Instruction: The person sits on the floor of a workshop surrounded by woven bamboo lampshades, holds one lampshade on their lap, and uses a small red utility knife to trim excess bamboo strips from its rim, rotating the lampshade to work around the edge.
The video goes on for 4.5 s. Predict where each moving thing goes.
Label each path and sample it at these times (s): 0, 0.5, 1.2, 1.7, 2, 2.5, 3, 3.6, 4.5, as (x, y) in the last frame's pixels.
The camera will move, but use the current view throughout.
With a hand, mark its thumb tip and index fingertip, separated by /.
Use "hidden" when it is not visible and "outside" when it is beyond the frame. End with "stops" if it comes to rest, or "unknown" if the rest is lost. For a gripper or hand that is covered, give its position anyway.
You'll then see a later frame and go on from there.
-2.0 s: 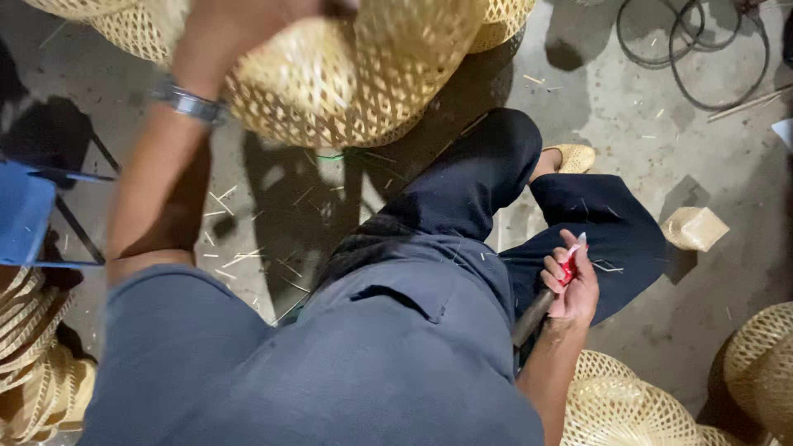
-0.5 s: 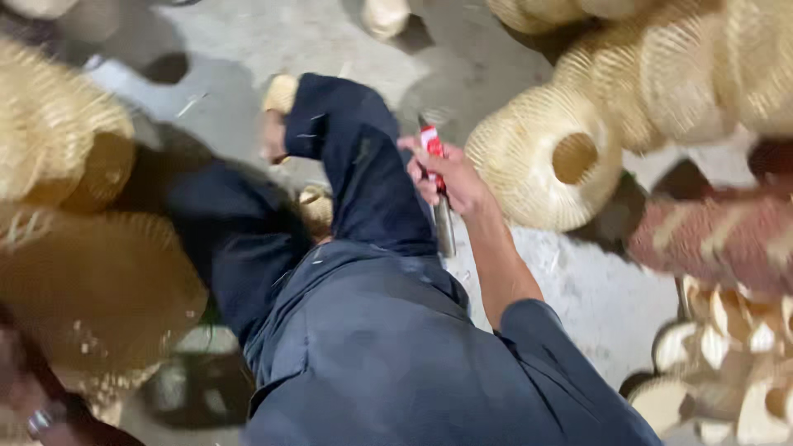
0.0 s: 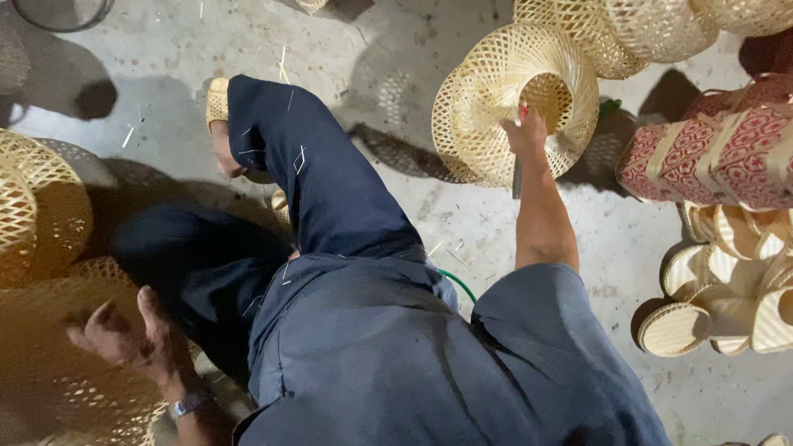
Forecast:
small knife with red band: (522, 136) (519, 113) (427, 186) (438, 209) (332, 191) (239, 193) (258, 215) (252, 231) (247, 219)
woven bamboo lampshade: (525, 104) (493, 79) (353, 138) (139, 225) (49, 236) (31, 289) (49, 308) (39, 321) (32, 325)
left hand: (143, 295)/(113, 304) (243, 273)/(203, 251) (231, 288)/(205, 188) (119, 439)/(65, 370) (42, 432)/(7, 388) outside outside outside outside
right hand: (491, 108)/(521, 90) (481, 112)/(501, 96) (370, 202)/(400, 182) (357, 213)/(387, 185) (277, 145)/(296, 161) (214, 223)/(207, 205) (227, 249)/(212, 214) (221, 270)/(205, 226) (218, 261)/(199, 214)

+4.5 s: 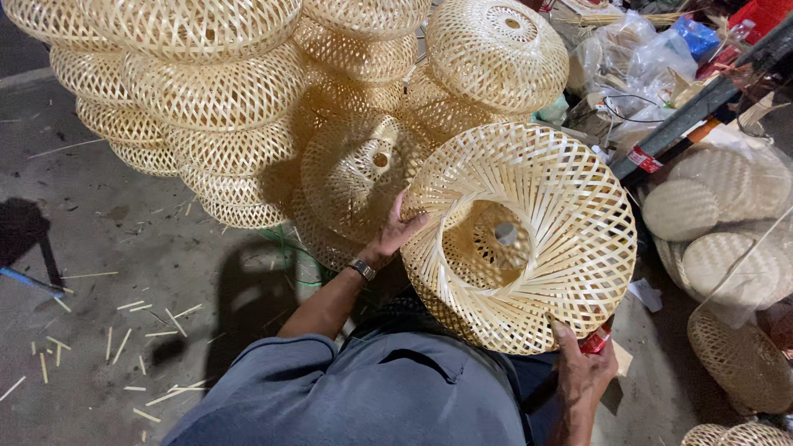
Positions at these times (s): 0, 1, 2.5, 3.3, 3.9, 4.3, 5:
small knife with red band: (592, 344) (584, 351) (538, 396) (527, 381) hidden hidden (557, 365)
woven bamboo lampshade: (518, 238) (514, 235) (561, 221) (567, 242) (577, 248) (577, 249) (621, 177)
left hand: (434, 211)/(412, 176) (475, 223)/(492, 222) (558, 237)/(561, 240) (563, 263)/(564, 255) (565, 274)/(562, 274) (565, 279)/(557, 282) (605, 260)/(587, 256)
right hand: (560, 325)/(579, 316) (549, 332)/(577, 318) (562, 345)/(550, 341) (557, 308)/(545, 298) (561, 306)/(539, 295) (566, 304)/(539, 292) (594, 333)/(554, 319)

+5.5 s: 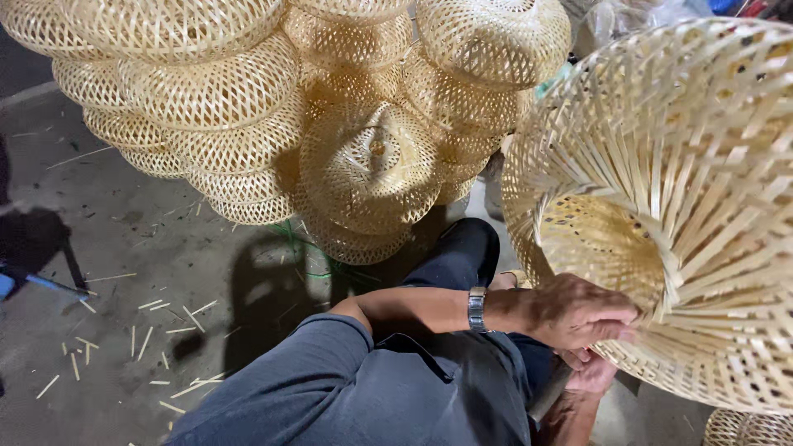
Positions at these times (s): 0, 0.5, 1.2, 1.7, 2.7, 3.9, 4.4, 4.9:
small knife with red band: (551, 390) (546, 385) (558, 357) (567, 363) (553, 358) (549, 363) (569, 381) (637, 385)
woven bamboo lampshade: (663, 223) (660, 226) (650, 212) (663, 206) (695, 195) (641, 177) (580, 195) (557, 204)
left hand: (626, 344)/(626, 322) (610, 351)/(609, 328) (623, 328)/(603, 301) (594, 207)/(602, 210) (636, 183)/(636, 192) (625, 143)/(614, 154) (590, 156)/(585, 166) (578, 166)/(569, 173)
right hand: (629, 311)/(589, 301) (619, 315)/(586, 305) (604, 319)/(580, 311) (608, 330)/(595, 314) (576, 322)/(547, 315) (573, 320)/(541, 313) (606, 353)/(576, 336) (658, 366)/(635, 340)

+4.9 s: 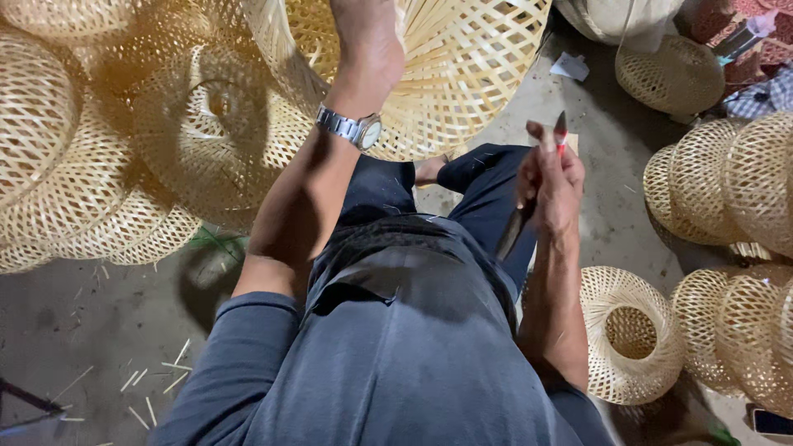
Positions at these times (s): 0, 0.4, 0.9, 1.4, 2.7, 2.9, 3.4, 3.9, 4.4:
small knife with red band: (545, 167) (600, 114) (596, 103) (576, 117) (567, 125) (555, 130) (559, 127) (522, 141) (518, 127)
woven bamboo lampshade: (396, 31) (415, 32) (425, 51) (421, 45) (432, 30) (431, 34) (418, 12) (388, 26) (386, 35)
left hand: outside outside outside outside outside outside (456, 5)/outside (426, 2)/outside (438, 33)/outside
right hand: (553, 139)/(530, 128) (539, 111)/(578, 64) (521, 116)/(563, 70) (536, 110)/(566, 77) (511, 107)/(548, 79) (500, 111)/(538, 83) (530, 108)/(558, 65) (499, 119)/(523, 90) (473, 116)/(500, 81)

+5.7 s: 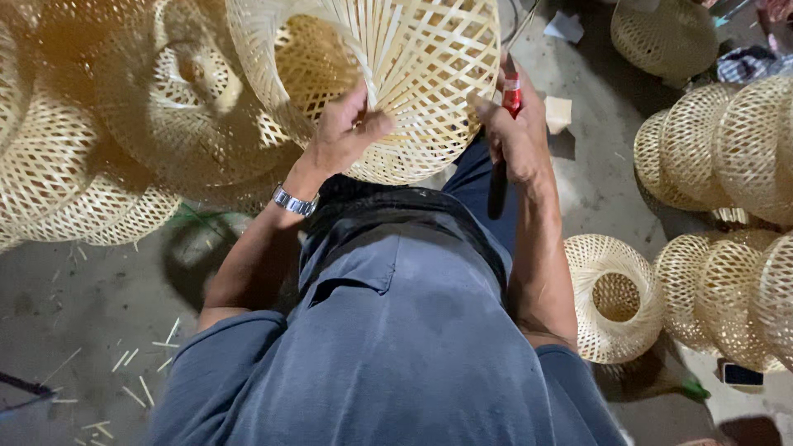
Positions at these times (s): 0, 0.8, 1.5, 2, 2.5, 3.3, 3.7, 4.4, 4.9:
small knife with red band: (509, 111) (500, 129) (512, 133) (533, 119) (515, 121) (540, 124) (533, 115) (528, 102) (498, 89)
woven bamboo lampshade: (365, 59) (367, 63) (391, 61) (385, 46) (383, 37) (369, 17) (368, 10) outside outside
left hand: (386, 115)/(386, 83) (394, 103)/(380, 69) (397, 50)/(395, 43) (412, 48)/(385, 49) (416, 39)/(400, 17) outside outside outside outside
right hand: (480, 104)/(492, 46) (454, 134)/(466, 89) (465, 120)/(486, 87) (494, 109)/(517, 81) (494, 117)/(504, 78) (520, 104)/(525, 82) (491, 95)/(511, 66) (509, 100)/(519, 52) (488, 92)/(526, 31)

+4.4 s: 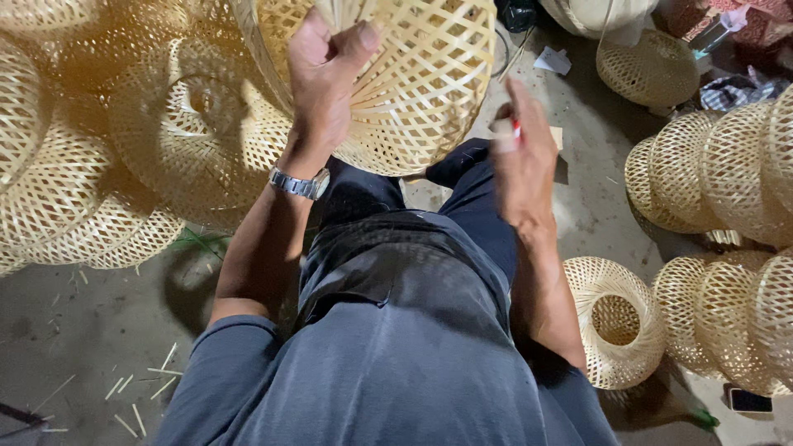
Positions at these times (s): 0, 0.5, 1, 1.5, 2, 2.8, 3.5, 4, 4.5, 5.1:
small knife with red band: (515, 134) (488, 122) (480, 109) (487, 119) (482, 123) (490, 183) (471, 114) (498, 186) (465, 125) (465, 117)
woven bamboo lampshade: (365, 43) (348, 22) (344, 18) (349, 26) (356, 40) (358, 38) (357, 33) (357, 31) (352, 28) (349, 30)
left hand: (372, 36)/(372, 16) (359, 43)/outside (369, 53)/outside (360, 52)/outside (322, 44)/(327, 18) (313, 47)/(321, 37) (318, 55)/(317, 25) (296, 42)/(294, 4) (294, 42)/outside (297, 49)/outside
right hand: (498, 132)/(506, 90) (478, 125)/(511, 71) (467, 110)/(508, 44) (491, 97)/(510, 54) (481, 119)/(515, 56) (487, 104)/(501, 55) (459, 114)/(491, 53) (486, 114)/(507, 57) (460, 135)/(495, 56) (454, 125)/(477, 57)

